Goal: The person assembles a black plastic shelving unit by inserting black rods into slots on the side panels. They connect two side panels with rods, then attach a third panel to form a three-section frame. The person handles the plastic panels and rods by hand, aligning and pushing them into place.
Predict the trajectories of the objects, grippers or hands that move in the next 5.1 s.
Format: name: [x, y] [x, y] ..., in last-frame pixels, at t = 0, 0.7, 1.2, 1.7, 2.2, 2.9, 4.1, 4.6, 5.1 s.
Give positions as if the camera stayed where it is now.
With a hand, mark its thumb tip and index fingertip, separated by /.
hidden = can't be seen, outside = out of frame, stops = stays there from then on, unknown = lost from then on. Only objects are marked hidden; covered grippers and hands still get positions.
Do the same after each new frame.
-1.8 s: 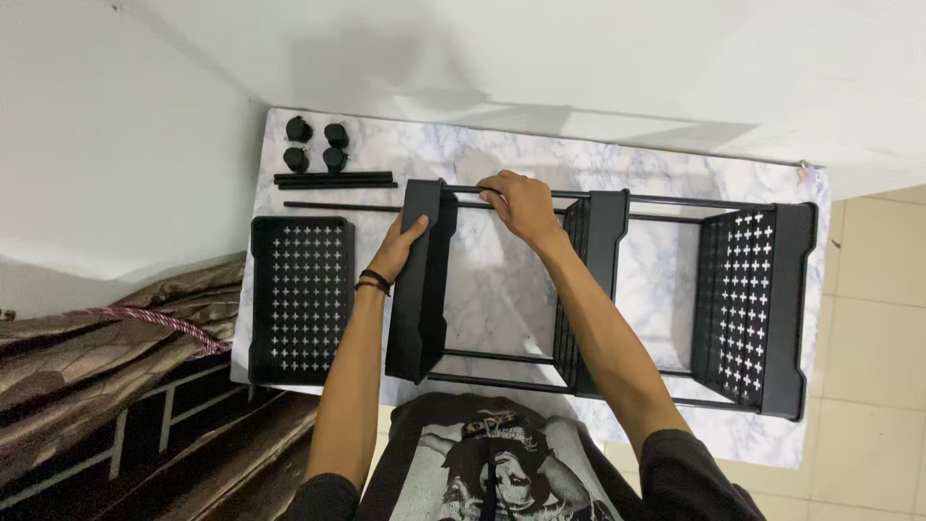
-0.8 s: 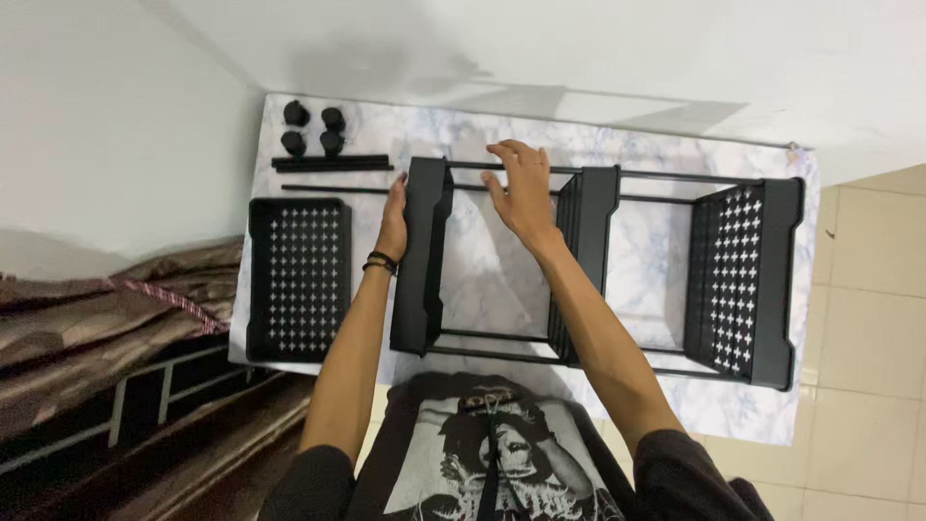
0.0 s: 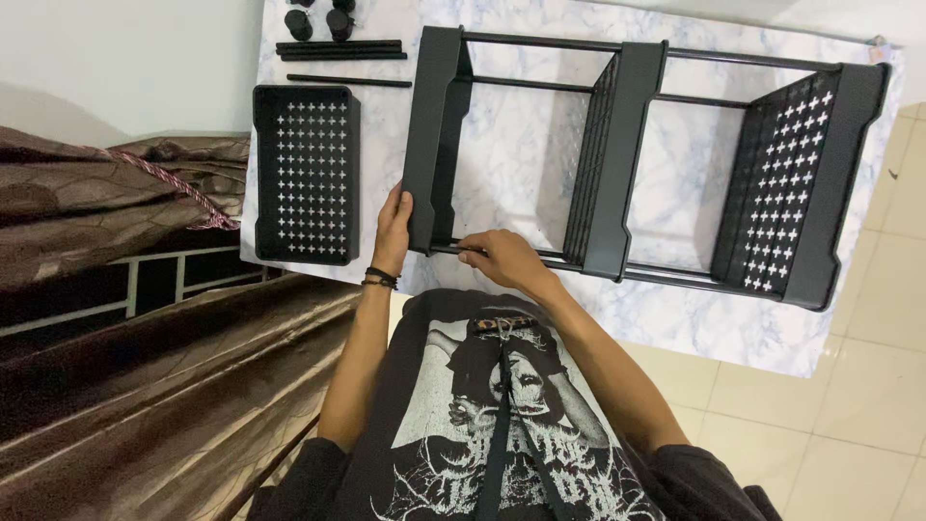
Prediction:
left hand: [405, 193]/[411, 179] [408, 191]/[416, 178] [410, 189]/[418, 176] [390, 186]/[418, 172] [399, 220]/[419, 212] [403, 225]/[423, 216] [419, 224]/[428, 212] [412, 218]/[425, 212] [384, 112]/[395, 100]
right hand: [461, 258]/[460, 251] [455, 255]/[453, 251] [452, 252]/[452, 248] [458, 243]/[462, 219] [503, 278]/[504, 262] [506, 244]/[507, 241] [508, 245]/[506, 245] [501, 261]/[501, 237] [554, 161]/[551, 154]

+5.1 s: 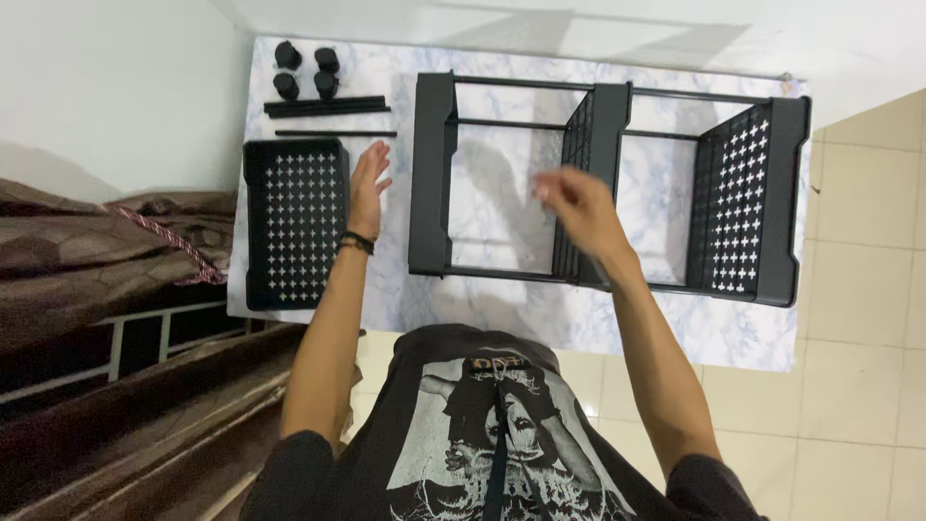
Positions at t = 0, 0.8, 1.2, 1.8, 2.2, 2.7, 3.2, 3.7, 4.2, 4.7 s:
black three-tier shelf frame: [600, 188] [600, 201] [603, 194] [606, 200] [612, 224] [614, 219] [616, 224] [618, 222] [606, 205] [595, 206]
left hand: [371, 155]/[380, 143] [432, 110]/[423, 82] [439, 106]/[425, 82] [395, 108]/[413, 109] [416, 122]/[445, 139] [428, 123]/[454, 138] [441, 136]/[459, 148] [437, 130]/[444, 132] [402, 170]/[408, 153] [404, 169]/[415, 149]
right hand: [540, 189]/[535, 183] [518, 102]/[518, 97] [514, 99]/[515, 96] [502, 148]/[500, 135] [511, 146]/[515, 139] [505, 138]/[508, 135] [495, 140]/[509, 140] [503, 139]/[509, 129] [611, 178]/[633, 156] [589, 192]/[612, 159]

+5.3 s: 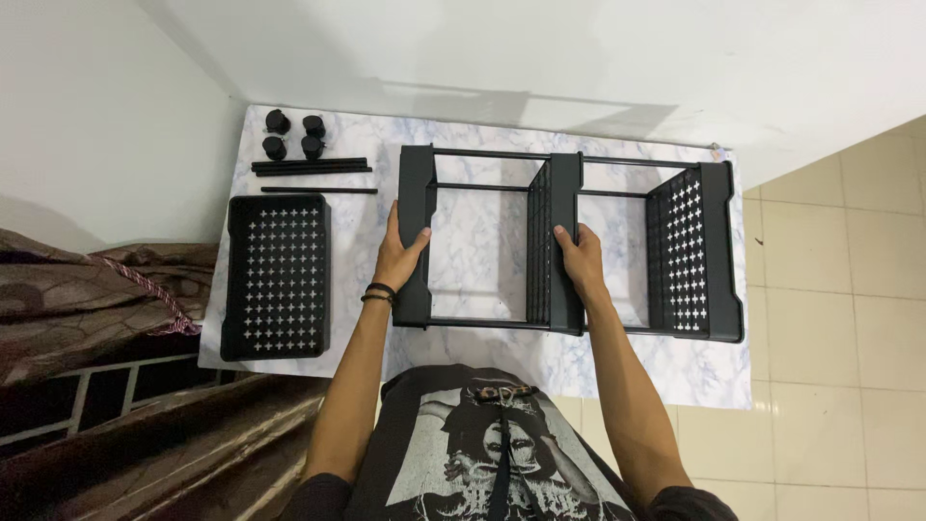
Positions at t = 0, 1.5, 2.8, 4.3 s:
black three-tier shelf frame: [561, 243] [589, 235] [655, 251] [655, 251]
black rod: [320, 190] [320, 190] [320, 190] [337, 177]
left hand: [428, 229]/[394, 199] [423, 247]/[414, 232] [354, 276]/[362, 279] [385, 174]/[387, 169]
right hand: [558, 227]/[556, 230] [594, 217]/[618, 200] [383, 267]/[384, 256] [416, 265]/[420, 256]

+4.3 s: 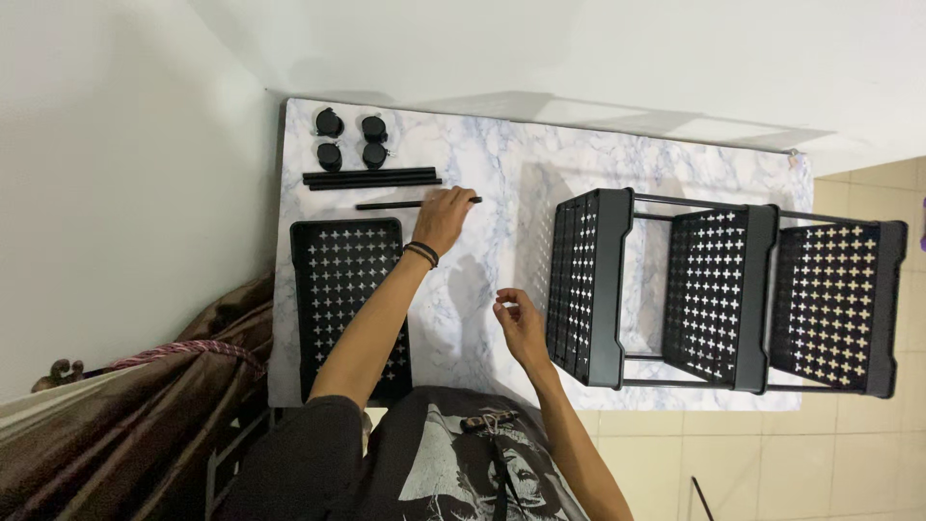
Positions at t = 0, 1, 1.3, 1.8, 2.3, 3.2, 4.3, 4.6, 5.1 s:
black rod: [418, 204] [533, 400] [533, 420] [544, 437] [543, 435] [517, 407] [521, 411] stops
left hand: [471, 205]/[471, 199] [546, 384]/[542, 370] [544, 402]/[540, 391] [558, 418]/[554, 409] [561, 419]/[559, 407] [558, 386]/[533, 400] [552, 393]/[520, 410] [553, 395]/[526, 407] [553, 405]/[534, 391]
right hand: [496, 307]/[499, 295] [586, 367]/[582, 367] [646, 383]/[657, 370] [613, 374]/[624, 390] [607, 370]/[618, 385] [606, 364]/[616, 376] stops

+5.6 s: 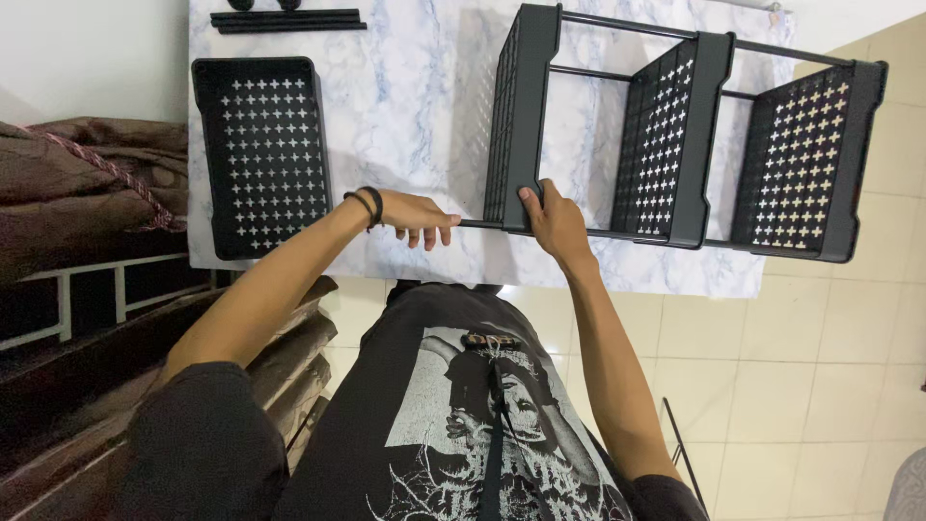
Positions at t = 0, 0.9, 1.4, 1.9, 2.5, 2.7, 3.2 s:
left hand: [460, 219]/[442, 241] [471, 233]/[454, 224] [490, 215]/[468, 250] [492, 231]/[480, 229] [497, 211]/[479, 238] [502, 216]/[480, 244] [494, 235]/[477, 224]

